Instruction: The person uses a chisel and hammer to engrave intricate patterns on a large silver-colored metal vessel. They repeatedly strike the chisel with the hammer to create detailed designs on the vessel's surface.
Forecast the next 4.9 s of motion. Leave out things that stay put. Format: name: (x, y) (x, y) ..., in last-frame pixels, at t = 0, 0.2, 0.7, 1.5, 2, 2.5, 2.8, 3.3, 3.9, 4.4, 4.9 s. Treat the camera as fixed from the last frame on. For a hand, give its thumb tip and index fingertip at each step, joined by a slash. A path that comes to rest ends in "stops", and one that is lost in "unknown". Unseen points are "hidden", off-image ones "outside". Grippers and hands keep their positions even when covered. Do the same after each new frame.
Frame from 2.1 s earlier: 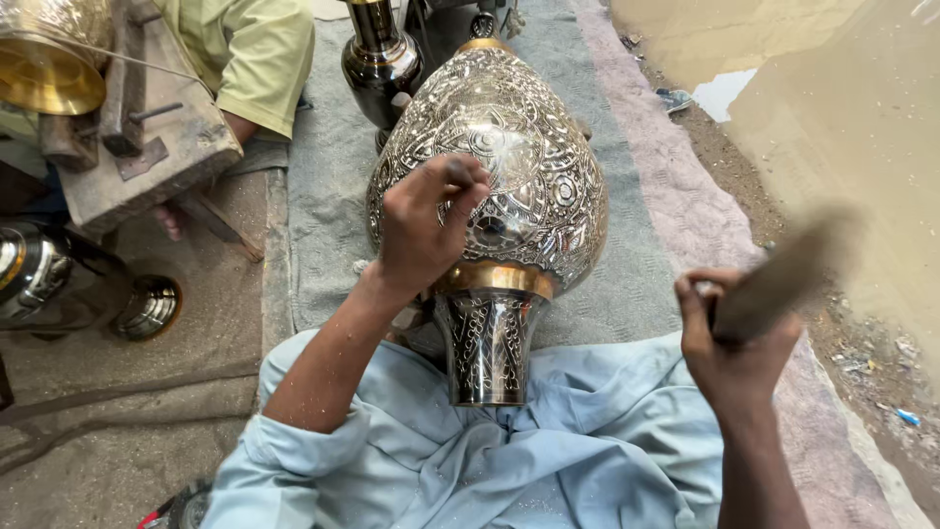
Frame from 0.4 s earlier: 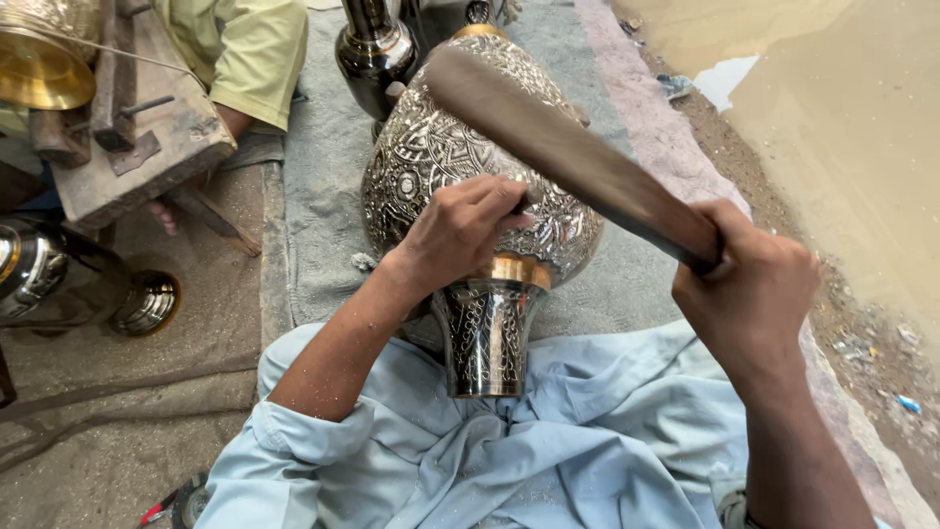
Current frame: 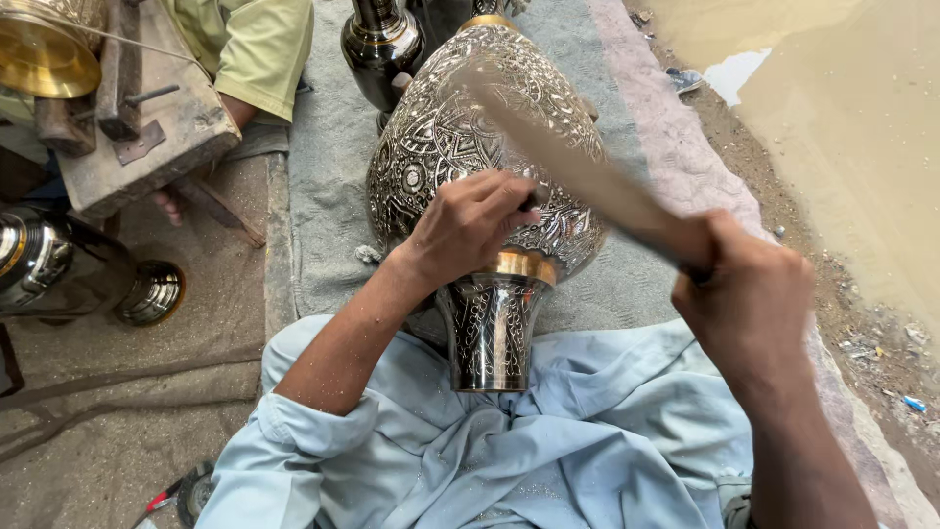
flat wooden mallet stick: (595, 179) (656, 143) (560, 181) (732, 222) (742, 223) (733, 228) (734, 236) (798, 182) (808, 164) (721, 100) (552, 171)
small metal chisel: (530, 200) (530, 197) (526, 202) hidden hidden hidden hidden (436, 257) (488, 190) (501, 194) (500, 203)
left hand: (537, 214)/(527, 194) (539, 213)/(529, 191) (535, 206)/(530, 187) (481, 337)/(485, 338) (409, 364)/(414, 359) (347, 373)/(359, 361) (331, 343)/(341, 326) (405, 250)/(413, 222) (516, 198)/(506, 178) (523, 197)/(504, 190) (527, 196)/(508, 192)
right hand: (693, 255)/(690, 230) (732, 234)/(730, 208) (669, 231)/(669, 217) (740, 287)/(751, 292) (736, 285)/(750, 297) (734, 284)/(747, 289) (735, 288)/(749, 292) (729, 288)/(782, 248) (711, 313)/(740, 310) (701, 207)/(726, 202) (712, 197)/(707, 189)

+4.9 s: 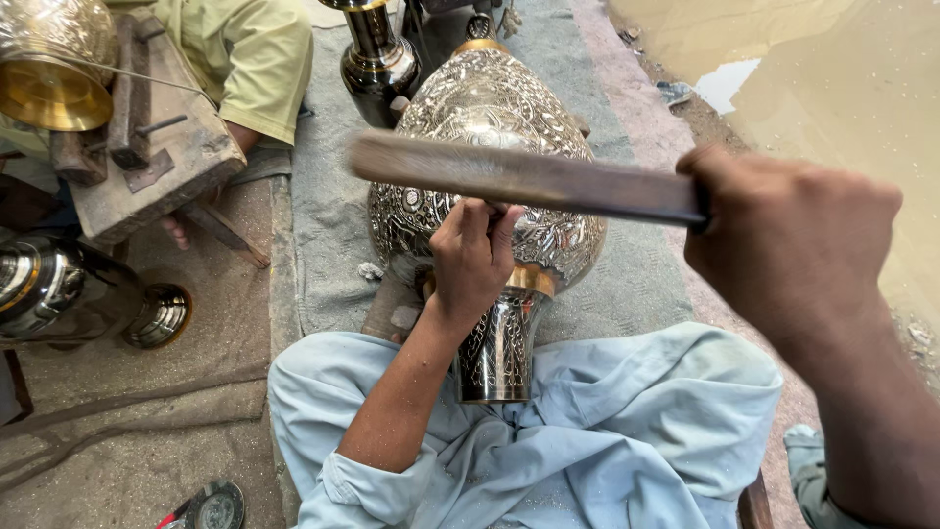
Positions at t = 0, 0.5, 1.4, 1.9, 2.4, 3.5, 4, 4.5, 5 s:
flat wooden mallet stick: (543, 181) (540, 181) (547, 139) (550, 167) (559, 158) (557, 178) (564, 194) (655, 294) (706, 243)
small metal chisel: (495, 213) (492, 211) (501, 204) (509, 201) (509, 200) (505, 205) (453, 201) (401, 198) (499, 224)
left hand: (521, 205)/(502, 202) (518, 203)/(499, 201) (518, 209)/(500, 202) (524, 211)/(507, 202) (525, 211)/(509, 196) (520, 218)/(511, 195) (522, 216)/(513, 199) (427, 201)/(417, 191) (523, 224)/(508, 216)
right hand: (696, 200)/(691, 193) (700, 189)/(689, 183) (689, 199)/(691, 192) (684, 213)/(686, 210) (695, 207)/(690, 198) (704, 218)/(692, 209) (688, 226)/(677, 200) (624, 346)/(638, 328) (695, 289)/(724, 283)

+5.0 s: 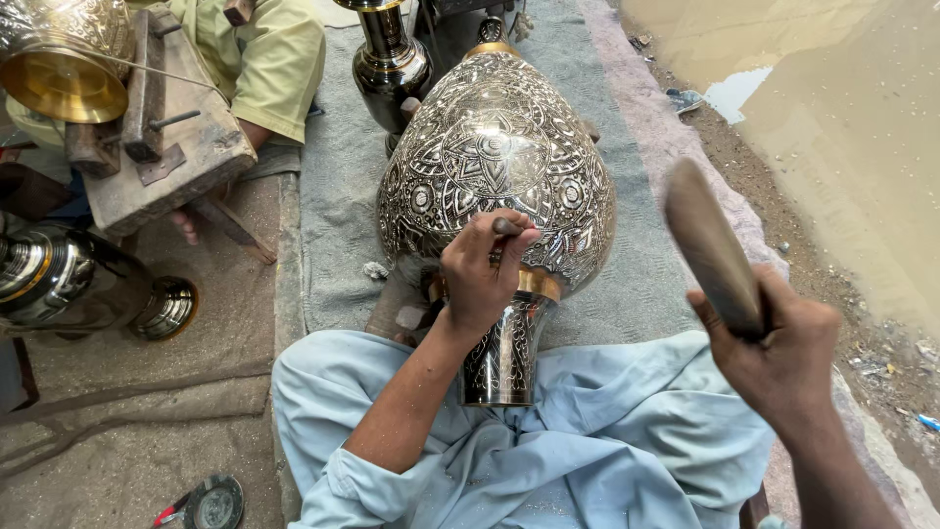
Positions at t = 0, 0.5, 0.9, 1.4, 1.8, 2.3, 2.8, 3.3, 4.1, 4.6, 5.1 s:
flat wooden mallet stick: (715, 253) (688, 241) (739, 238) (647, 238) (680, 269) (669, 242) (699, 257) (676, 260) (791, 221) (646, 255) (667, 267)
small metal chisel: (508, 228) (512, 230) (515, 232) hidden hidden hidden (505, 241) (503, 245) stops
left hand: (532, 229)/(517, 220) (537, 226)/(515, 229) (533, 230)/(517, 226) (528, 233)/(518, 225) (520, 229)/(518, 225) (521, 237)/(508, 237) (526, 246)/(517, 234) (530, 244)/(515, 234) (519, 241)/(506, 233) (514, 247)/(504, 238) (513, 250)/(506, 238)
right hand: (703, 298)/(733, 293) (719, 230)/(730, 212) (723, 233)/(718, 217) (714, 253)/(707, 231) (756, 272)/(749, 236) (725, 246)/(724, 218) (725, 276)/(705, 230) (728, 274)/(715, 239) (706, 272)/(706, 240) (710, 261)/(714, 254) (730, 278)/(722, 249)

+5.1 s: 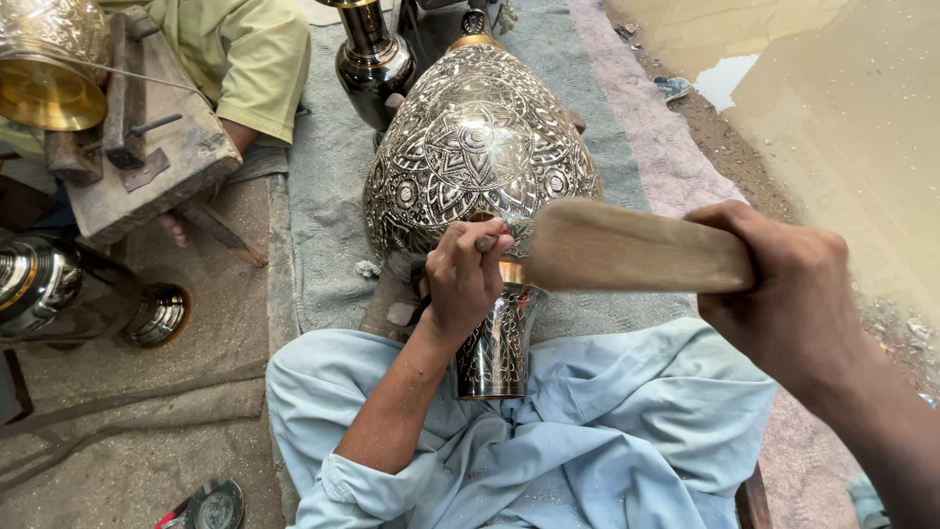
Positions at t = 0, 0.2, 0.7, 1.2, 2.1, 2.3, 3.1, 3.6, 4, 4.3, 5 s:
flat wooden mallet stick: (654, 253) (655, 265) (656, 261) (606, 284) (632, 237) (514, 269) (473, 266) (595, 184) (623, 172) (525, 214) (525, 188)
small metal chisel: (488, 242) hidden hidden hidden (463, 228) (466, 225) (477, 216) (484, 210) (506, 209) hidden hidden
left hand: (501, 241)/(494, 229) (501, 240)/(492, 231) (506, 251)/(491, 235) (505, 252)/(498, 241) (483, 231)/(468, 222) (489, 249)/(474, 241) (487, 249)/(477, 240) (510, 218)/(495, 210) (520, 218)/(505, 205) (517, 218)/(505, 208) (512, 208)/(500, 204)
right hand: (715, 261)/(707, 233) (722, 263)/(719, 246) (679, 278)/(668, 227) (674, 276)/(667, 242) (632, 362)/(675, 299) (641, 365)/(644, 341) (589, 333)/(555, 311) (674, 341)/(732, 295) (651, 331)/(697, 295) (630, 310)/(624, 263) (642, 307)/(626, 261)

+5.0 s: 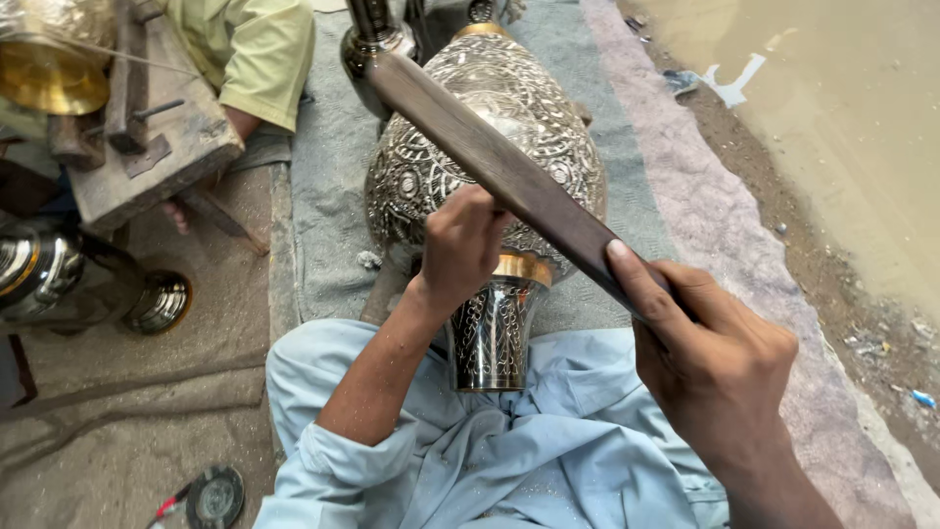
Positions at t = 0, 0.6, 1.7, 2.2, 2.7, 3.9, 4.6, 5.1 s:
flat wooden mallet stick: (521, 188) (475, 169) (471, 147) (435, 111) (414, 127) (508, 99) (477, 143) (772, 87)
small metal chisel: hidden hidden (449, 191) (460, 181) (459, 185) (458, 161) (468, 168) (446, 187)
left hand: (509, 208)/(497, 203) (498, 198)/(483, 190) (479, 189)/(465, 182) (483, 183)/(467, 173) (484, 184)/(468, 178) (478, 179)/(465, 168) (476, 179)/(465, 163) (458, 199)/(453, 185)
right hand: (640, 308)/(622, 262) (608, 260)/(589, 205) (631, 267)/(612, 207) (594, 237)/(592, 181) (560, 213)/(510, 147) (554, 201)/(558, 121) (577, 207)/(555, 146) (667, 191)/(689, 181)

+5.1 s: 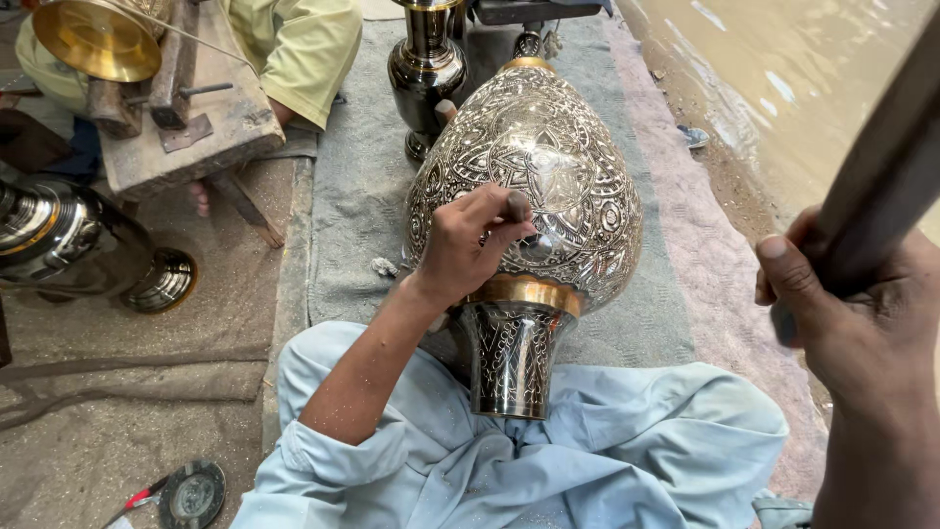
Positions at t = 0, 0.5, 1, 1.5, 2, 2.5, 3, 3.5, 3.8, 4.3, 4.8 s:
flat wooden mallet stick: (881, 169) (874, 259) (710, 226) (845, 175) (692, 237) (688, 255) (718, 241) (644, 290) (647, 325) (654, 332) (659, 295)
small metal chisel: (519, 207) (541, 208) (541, 207) (539, 211) (519, 232) (516, 231) (523, 228) hidden hidden hidden (510, 251)
left hand: (529, 221)/(524, 206) (546, 229)/(541, 202) (545, 229)/(534, 207) (540, 230)/(534, 206) (529, 245)/(519, 225) (529, 242)/(519, 219) (531, 241)/(524, 220) (526, 260)/(518, 250) (519, 255)/(514, 245) (520, 252)/(517, 242) (527, 256)/(515, 250)
right hand: (757, 247)/(776, 241) (818, 211)/(818, 225) (734, 259)/(739, 245) (720, 254)/(722, 240) (767, 260)/(769, 234) (718, 253)/(726, 236) (752, 277)/(737, 253) (730, 347)/(746, 294) (702, 363)/(677, 313) (700, 381)/(703, 328) (704, 359)/(701, 299)

